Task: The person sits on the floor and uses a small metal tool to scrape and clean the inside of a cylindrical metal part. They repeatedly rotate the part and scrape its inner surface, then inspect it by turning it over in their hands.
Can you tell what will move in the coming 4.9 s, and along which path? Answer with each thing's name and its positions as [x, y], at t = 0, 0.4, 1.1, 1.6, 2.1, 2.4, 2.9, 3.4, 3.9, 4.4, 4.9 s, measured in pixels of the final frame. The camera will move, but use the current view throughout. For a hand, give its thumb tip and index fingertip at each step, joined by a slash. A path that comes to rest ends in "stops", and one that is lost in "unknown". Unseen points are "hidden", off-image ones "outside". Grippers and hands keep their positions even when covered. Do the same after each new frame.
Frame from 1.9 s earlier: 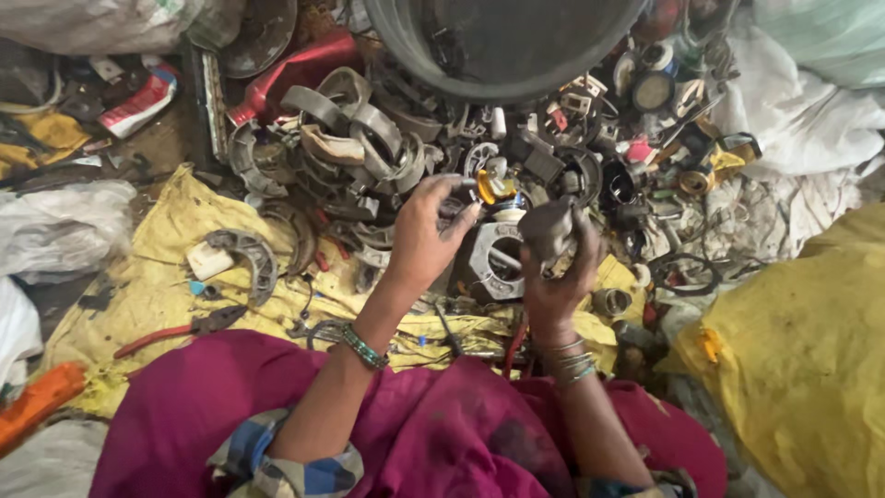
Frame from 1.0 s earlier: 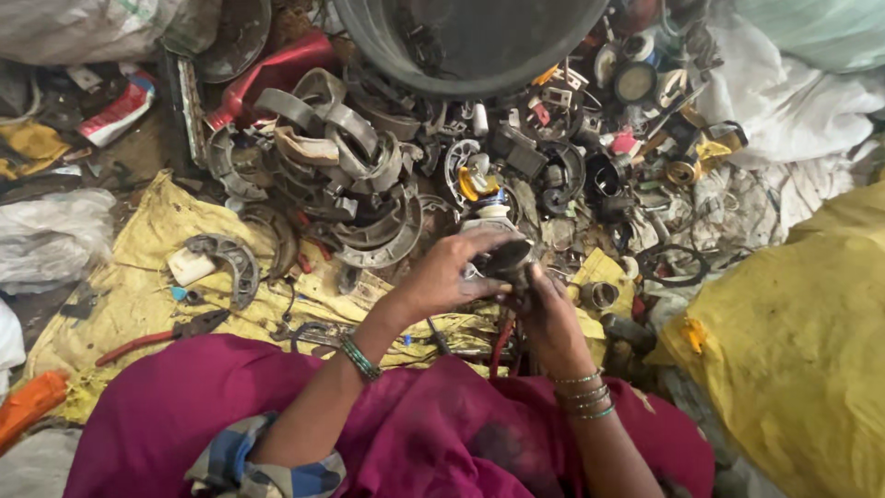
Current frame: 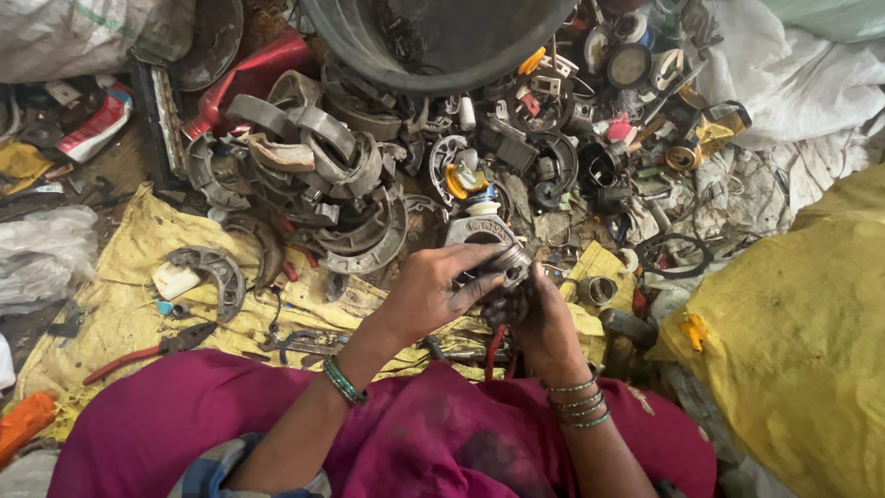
left hand: [502, 283]/[500, 246] [493, 282]/[490, 256] [514, 303]/[508, 253] [491, 288]/[513, 251] [501, 279]/[509, 250] [528, 291]/[502, 240] [536, 301]/[509, 244] [532, 316]/[503, 245] [526, 310]/[494, 249] [505, 272]/[492, 257] [492, 280]/[489, 263]
right hand: [540, 269]/[506, 268] [529, 272]/[507, 278] [550, 263]/[526, 264] [540, 279]/[525, 253] [541, 281]/[534, 251] [538, 289]/[533, 261] [517, 309]/[539, 253] [513, 312]/[532, 252] [509, 314]/[524, 254] [536, 305]/[511, 266] [551, 298]/[522, 262]

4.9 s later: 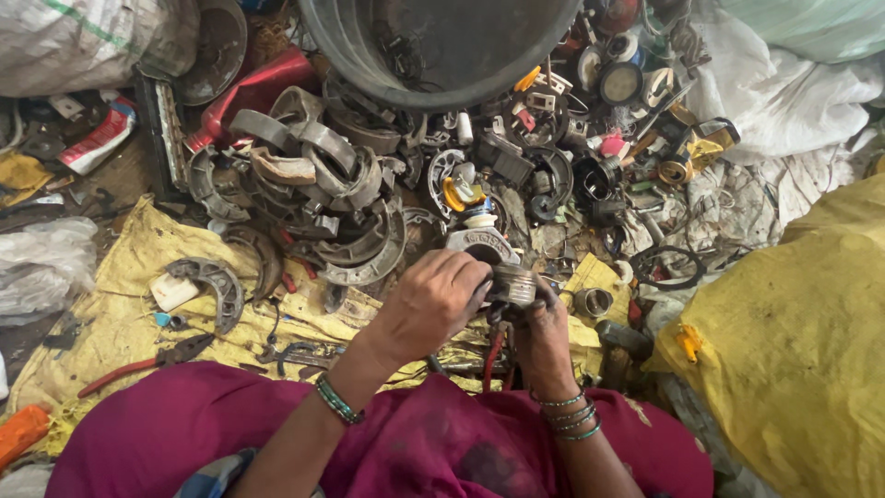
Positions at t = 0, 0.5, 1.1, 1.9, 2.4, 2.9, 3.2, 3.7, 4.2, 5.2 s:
grooved metal piston: [510, 288] [510, 290] [516, 303] [493, 294] [495, 294] [491, 288] [489, 287] [498, 286] [503, 283] [506, 281]
left hand: [485, 289]/[482, 273] [482, 298]/[483, 281] [492, 340]/[526, 268] [495, 321]/[491, 261] [494, 330]/[495, 256] [498, 322]/[482, 252] [495, 322]/[495, 246] [487, 304]/[495, 256] [487, 288]/[502, 251] [478, 278]/[477, 265]
right hand: [543, 307]/[515, 271] [537, 296]/[512, 274] [552, 276]/[512, 292] [524, 279]/[496, 282] [524, 275]/[496, 279] [525, 281]/[495, 283] [521, 286]/[504, 267] [490, 316]/[510, 264] [491, 312]/[521, 264] [486, 306]/[530, 259]

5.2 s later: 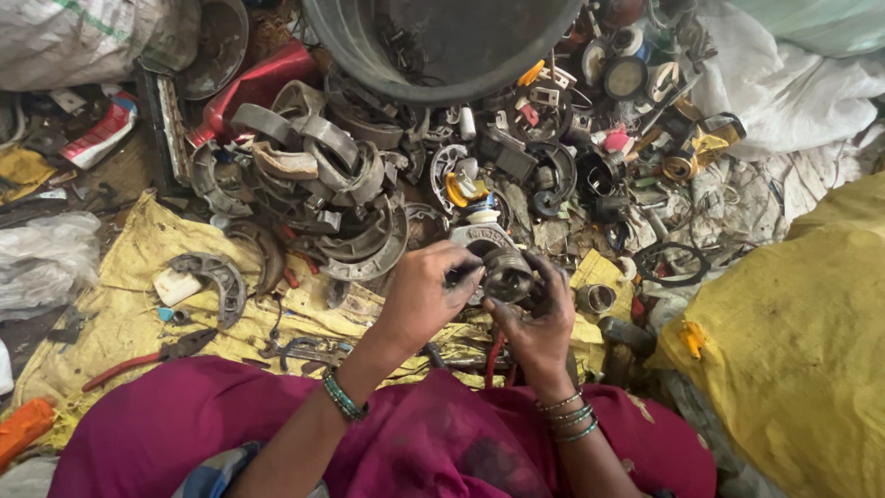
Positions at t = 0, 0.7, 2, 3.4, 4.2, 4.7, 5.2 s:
grooved metal piston: [507, 277] [519, 286] [508, 286] [438, 242] [425, 228] [435, 231] [442, 239]
black-handled screwdriver: [433, 354] [433, 354] [433, 354] [433, 354] [512, 273] [489, 289] [493, 294]
left hand: [478, 273]/[478, 260] [501, 301]/[496, 280] [501, 323]/[506, 249] [446, 260]/[434, 225] [443, 253]/[419, 209] [450, 257]/[429, 215] [455, 264]/[427, 215]
right hand: [487, 302]/[531, 254] [515, 292]/[540, 260] [515, 291]/[508, 268] [455, 323]/[459, 316] [520, 273]/[511, 251] [491, 308]/[495, 281] [491, 308]/[494, 282]

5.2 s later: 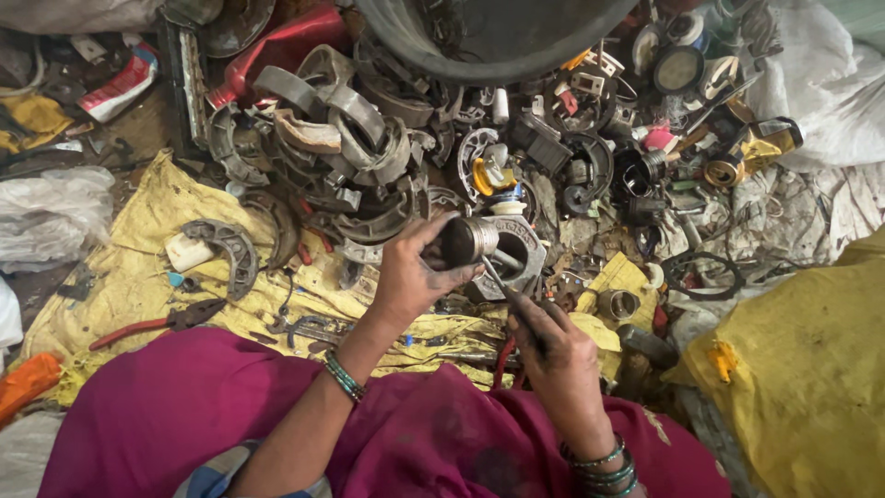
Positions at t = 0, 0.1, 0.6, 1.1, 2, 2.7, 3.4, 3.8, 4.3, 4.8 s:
grooved metal piston: [467, 242] [469, 243] [474, 248] [478, 257] [491, 272] [485, 252] [484, 253] [495, 271] [483, 253] [471, 246]
black-handled screwdriver: [520, 311] [521, 313] [534, 311] [535, 315] [542, 318] [535, 322] [536, 322] [555, 316] [536, 325] [534, 325]
left hand: [479, 271]/[454, 215] [481, 273]/[455, 218] [486, 272]/[467, 237] [490, 285]/[470, 229] [501, 304]/[484, 244] [487, 287]/[476, 224] [484, 283]/[474, 224] [507, 304]/[497, 234] [490, 282]/[473, 238] [474, 262]/[464, 246]
right hand: [512, 321]/[518, 293] [513, 321]/[519, 294] [528, 324]/[532, 295] [526, 324]/[529, 294] [530, 321]/[535, 292] [530, 335]/[531, 302] [533, 333]/[531, 300] [547, 324]/[550, 290] [530, 333]/[533, 301] [528, 336]/[526, 302]

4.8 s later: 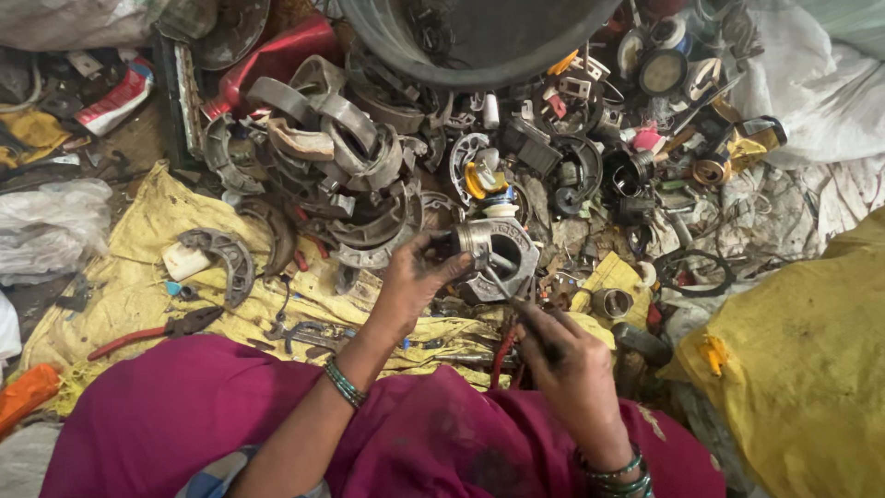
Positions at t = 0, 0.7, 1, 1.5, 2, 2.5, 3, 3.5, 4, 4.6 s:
grooved metal piston: [465, 246] [473, 253] [489, 277] [510, 286] [498, 272] [475, 266] [477, 258] [485, 268] [470, 279] [472, 277]
black-handled screwdriver: [527, 320] [524, 320] [536, 319] [547, 294] [538, 285] [547, 301] [547, 304] [552, 318] [555, 320] [544, 332]
left hand: [468, 262]/[458, 247] [478, 278]/[460, 252] [493, 309]/[477, 264] [499, 316]/[515, 269] [504, 301]/[494, 249] [492, 297]/[473, 233] [489, 289]/[474, 229] [482, 301]/[480, 240] [468, 288]/[480, 261] [479, 308]/[481, 259]
right hand: [523, 332]/[520, 299] [516, 331]/[514, 297] [529, 330]/[529, 296] [534, 301]/[534, 277] [531, 302]/[537, 278] [539, 316]/[544, 282] [544, 325]/[543, 290] [550, 335]/[547, 300] [545, 322]/[546, 290] [541, 346]/[540, 316]

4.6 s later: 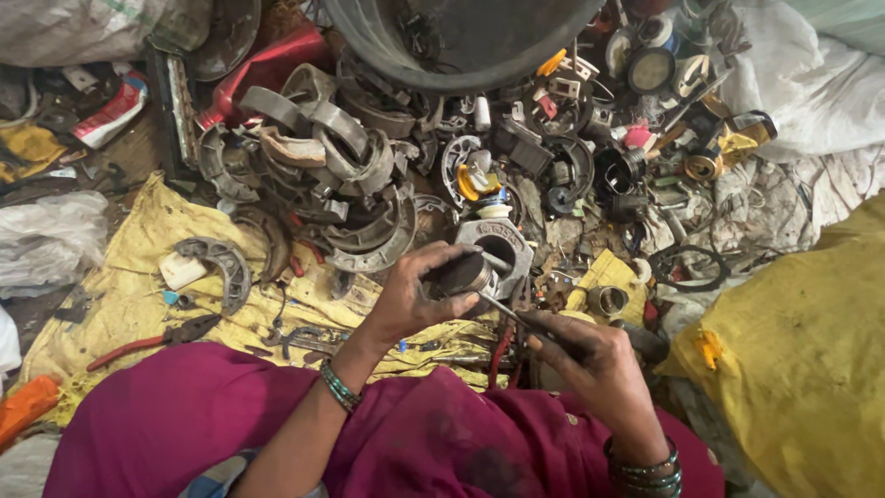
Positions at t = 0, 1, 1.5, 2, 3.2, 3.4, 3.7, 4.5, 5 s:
grooved metal piston: [463, 275] [471, 270] [469, 271] [474, 273] [477, 267] [477, 267] [474, 263] [479, 277] [473, 261]
left hand: [470, 306]/[472, 258] [475, 298]/[463, 255] [479, 300]/[459, 251] [483, 303]/[464, 254] [485, 307]/[461, 240] [485, 303]/[463, 239] [482, 299]/[460, 234] [493, 309]/[478, 255] [483, 293]/[460, 233]
right hand: [533, 343]/[533, 313] [528, 340]/[530, 309] [526, 336]/[530, 307] [530, 340]/[534, 311] [533, 340]/[540, 312] [531, 342]/[537, 312] [531, 339]/[535, 310] [525, 328]/[524, 300] [528, 335]/[528, 305]

